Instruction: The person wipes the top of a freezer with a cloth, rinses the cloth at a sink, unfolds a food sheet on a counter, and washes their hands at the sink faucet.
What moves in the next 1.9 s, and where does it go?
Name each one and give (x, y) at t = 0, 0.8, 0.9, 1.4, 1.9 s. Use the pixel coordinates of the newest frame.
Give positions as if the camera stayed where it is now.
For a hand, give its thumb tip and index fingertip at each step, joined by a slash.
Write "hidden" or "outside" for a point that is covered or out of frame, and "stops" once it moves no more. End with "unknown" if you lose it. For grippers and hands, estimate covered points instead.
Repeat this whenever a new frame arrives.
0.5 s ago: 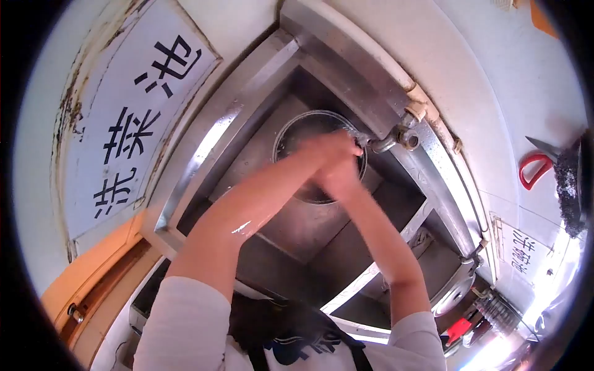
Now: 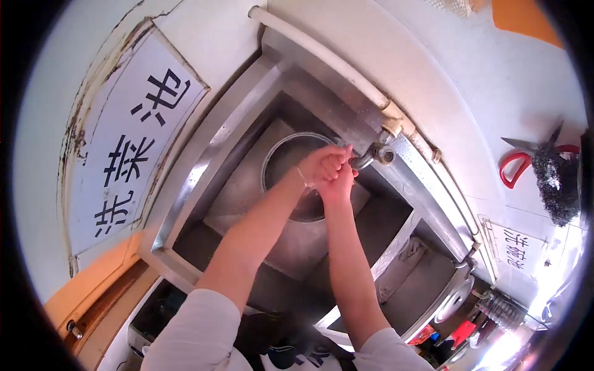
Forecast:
left hand: (342, 150)/(355, 157) (333, 148)/(341, 146) (336, 147)/(345, 149) (342, 147)/(351, 153) (358, 212)/(345, 222)
right hand: (353, 154)/(345, 156) (349, 180)/(346, 173) (377, 185)/(377, 172) (385, 169)/(381, 153) (327, 209)/(326, 200)

